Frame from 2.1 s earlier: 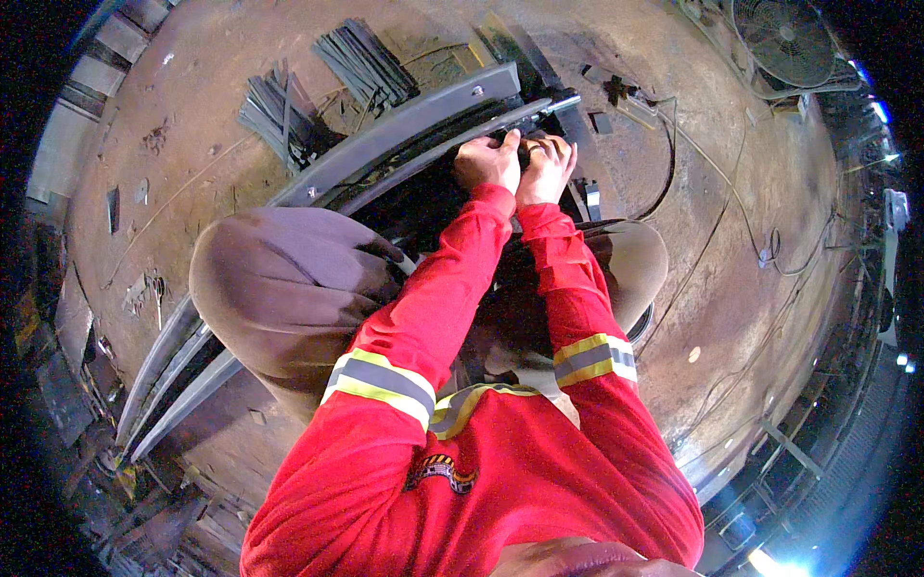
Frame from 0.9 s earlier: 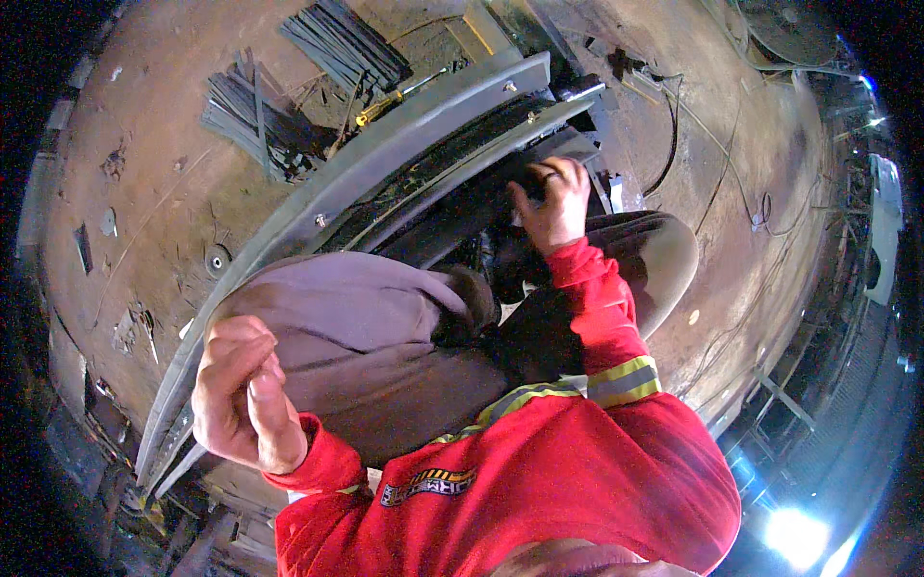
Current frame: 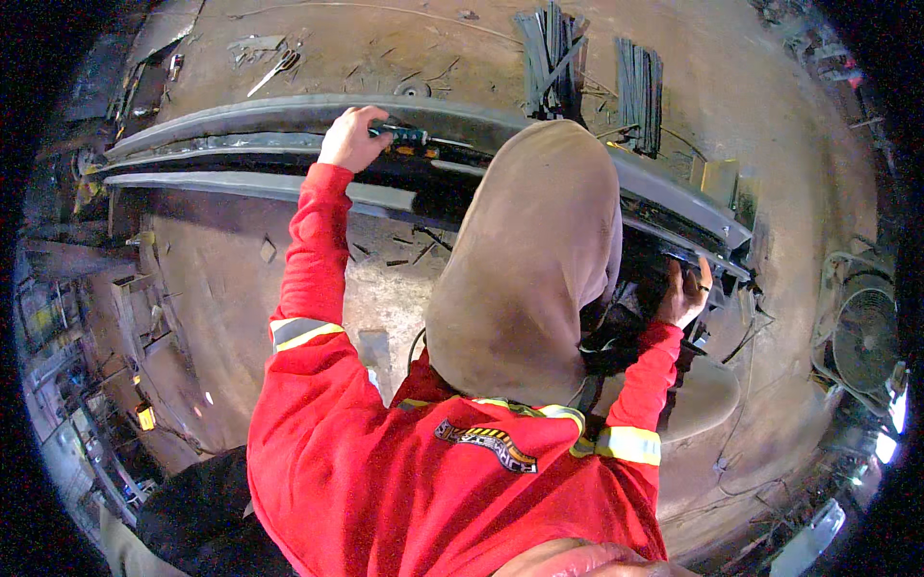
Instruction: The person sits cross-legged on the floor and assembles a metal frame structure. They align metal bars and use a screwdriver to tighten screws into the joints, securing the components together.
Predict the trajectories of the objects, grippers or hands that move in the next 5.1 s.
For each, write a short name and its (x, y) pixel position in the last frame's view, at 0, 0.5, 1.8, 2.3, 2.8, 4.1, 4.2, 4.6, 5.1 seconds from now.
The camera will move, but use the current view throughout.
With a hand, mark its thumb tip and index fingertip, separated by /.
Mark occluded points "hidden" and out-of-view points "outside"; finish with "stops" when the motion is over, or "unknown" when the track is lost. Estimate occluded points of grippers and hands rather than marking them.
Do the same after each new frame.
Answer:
yellow and black screwdriver: hidden hidden hidden (302, 89) (665, 186) (668, 265) (668, 266) (666, 267) (674, 269)
left hand: (386, 136)/(382, 116) (387, 127)/(359, 120) (384, 135)/(370, 126) (330, 112)/(323, 111) (655, 232)/(635, 224) (647, 268)/(664, 258) (648, 269)/(665, 259) (646, 271)/(664, 260) (652, 272)/(672, 260)
right hand: (674, 266)/(695, 259) (713, 294)/(720, 297) (708, 295)/(717, 288) (702, 274)/(713, 273) (694, 269)/(700, 272) (693, 268)/(700, 266) (694, 269)/(701, 267) stops

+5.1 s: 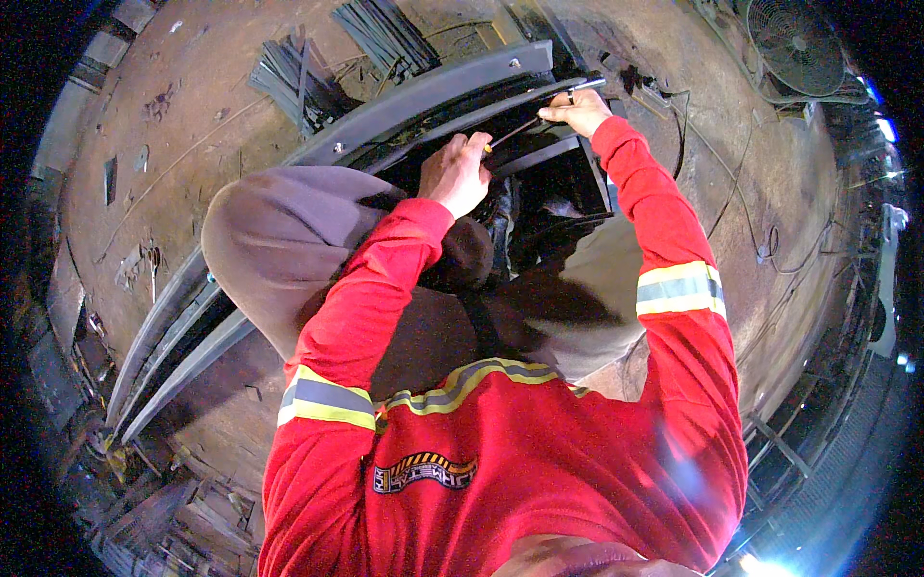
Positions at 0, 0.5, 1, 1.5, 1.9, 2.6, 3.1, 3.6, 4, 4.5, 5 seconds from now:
yellow and black screwdriver: (495, 144) (501, 142) (510, 136) (519, 126) (612, 77) (592, 78) hidden hidden hidden (494, 73) (490, 147)
left hand: (478, 167)/(486, 140) (486, 163)/(496, 136) (505, 146)/(508, 133) (514, 135)/(513, 122) (608, 94)/(618, 66) (587, 92)/(586, 75) (601, 99)/(599, 87) (596, 95)/(593, 84) (609, 96)/(611, 80) (498, 95)/(507, 68) (480, 161)/(480, 146)
right hand: (539, 114)/(548, 114) (537, 111)/(545, 112) (539, 114)/(542, 110) (524, 121)/(541, 115) (518, 115)/(533, 113) (520, 122)/(529, 113) (528, 128)/(533, 118) (525, 130)/(532, 119) (524, 130)/(533, 115) (522, 123)/(534, 117) (534, 123)/(544, 115)

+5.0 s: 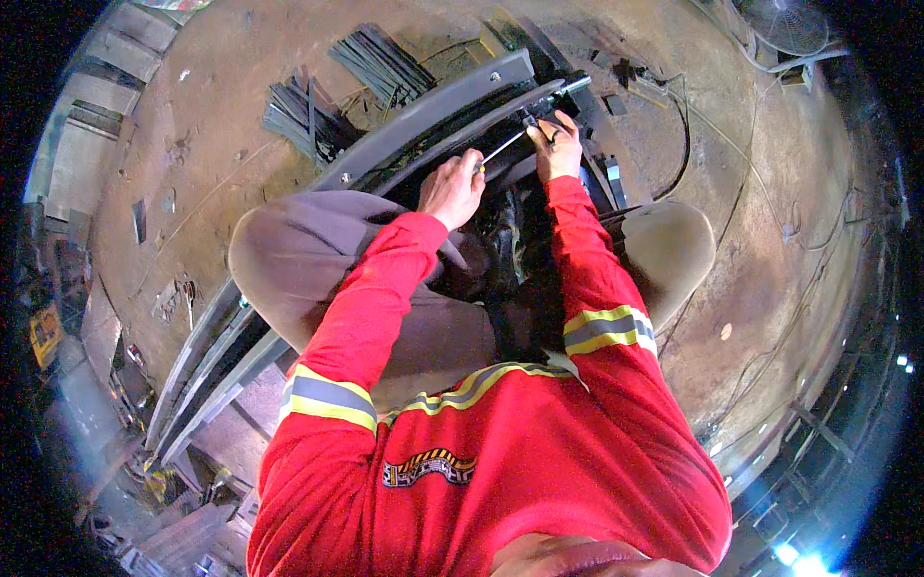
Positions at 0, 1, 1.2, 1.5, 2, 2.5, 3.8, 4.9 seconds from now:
yellow and black screwdriver: (487, 160) (492, 158) (492, 155) (527, 125) (586, 79) (641, 42) (488, 161) hidden
left hand: (479, 175)/(477, 161) (482, 175)/(484, 156) (481, 181)/(488, 149) (531, 167)/(532, 138) (610, 99)/(609, 95) (642, 56)/(637, 38) (479, 181)/(482, 158) (626, 91)/(625, 96)
right hand: (528, 131)/(537, 122) (531, 133)/(542, 125) (535, 135)/(546, 127) (538, 144)/(548, 133) (536, 141)/(541, 132) (527, 143)/(531, 136) (535, 135)/(544, 127) (544, 148)/(552, 140)

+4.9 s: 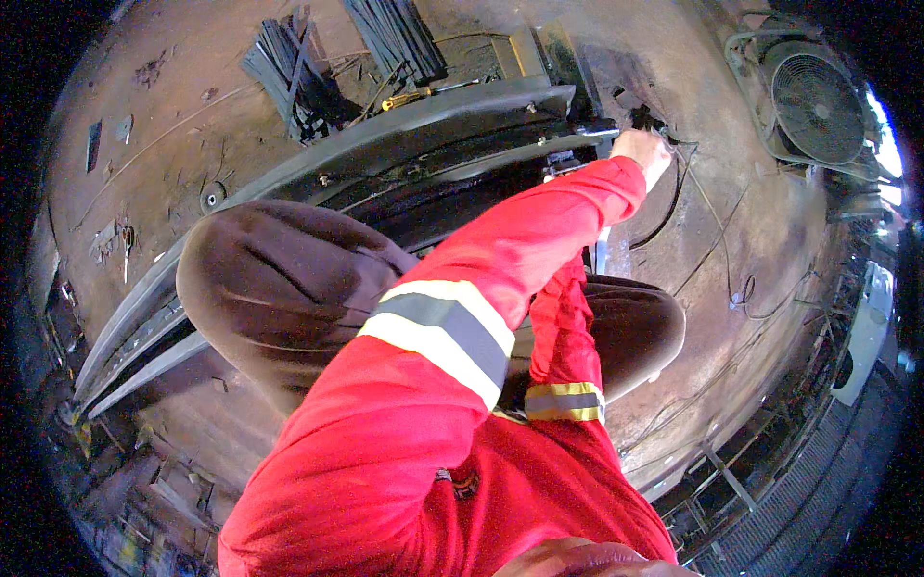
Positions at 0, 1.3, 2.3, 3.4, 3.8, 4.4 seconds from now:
left hand: (649, 157)/(645, 160) (480, 223)/(487, 197) (474, 216)/(490, 198) (514, 216)/(530, 192) (629, 214)/(645, 185) (661, 162)/(648, 164)

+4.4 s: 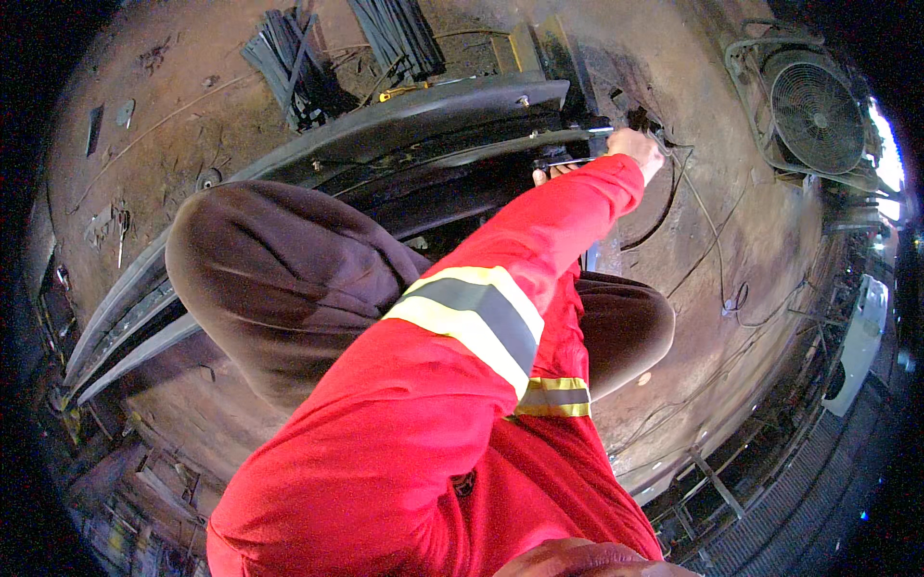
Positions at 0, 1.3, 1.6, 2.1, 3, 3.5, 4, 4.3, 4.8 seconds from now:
yellow and black screwdriver: hidden (476, 188) (474, 176) (505, 181) hidden hidden hidden hidden hidden
left hand: (656, 162)/(643, 165) (456, 203)/(458, 187) (450, 190)/(461, 173) (494, 190)/(501, 177) (625, 151)/(622, 151) (654, 184)/(646, 183) (636, 144)/(627, 144) (613, 146)/(608, 144) (687, 174)/(699, 162)
right hand: (536, 185)/(547, 173) (537, 168)/(548, 161) (537, 165)/(548, 159) (533, 161)/(540, 156) (524, 187)/(539, 176) (530, 163)/(544, 156) (524, 178)/(538, 172) stops

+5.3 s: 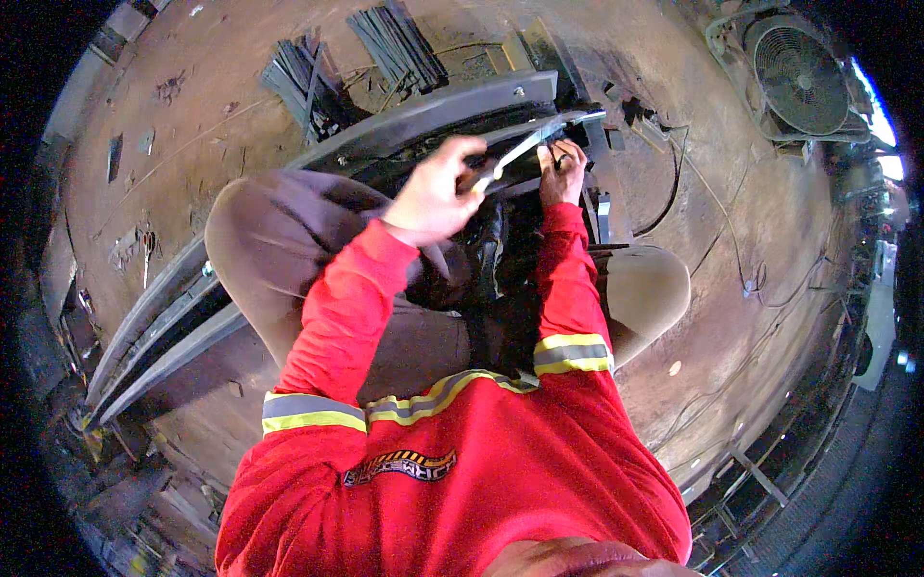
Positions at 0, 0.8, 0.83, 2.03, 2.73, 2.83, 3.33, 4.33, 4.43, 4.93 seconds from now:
yellow and black screwdriver: (498, 169) (498, 170) (497, 169) hidden (484, 185) (487, 176) (494, 174) hidden hidden (569, 50)
left hand: (487, 186)/(492, 161) (486, 183)/(486, 166) (485, 183)/(487, 164) (632, 134)/(630, 131) (472, 202)/(477, 176) (476, 196)/(478, 172) (481, 193)/(486, 170) (620, 138)/(618, 138) (623, 138)/(622, 140) (550, 85)/(550, 53)
right hand: (542, 151)/(550, 148) (545, 152)/(555, 149) (546, 152)/(555, 149) (548, 177)/(555, 165) (544, 153)/(554, 152) (542, 152)/(552, 152) (543, 152)/(552, 152) (539, 174)/(551, 166) (541, 176)/(553, 168) (542, 157)/(551, 151)

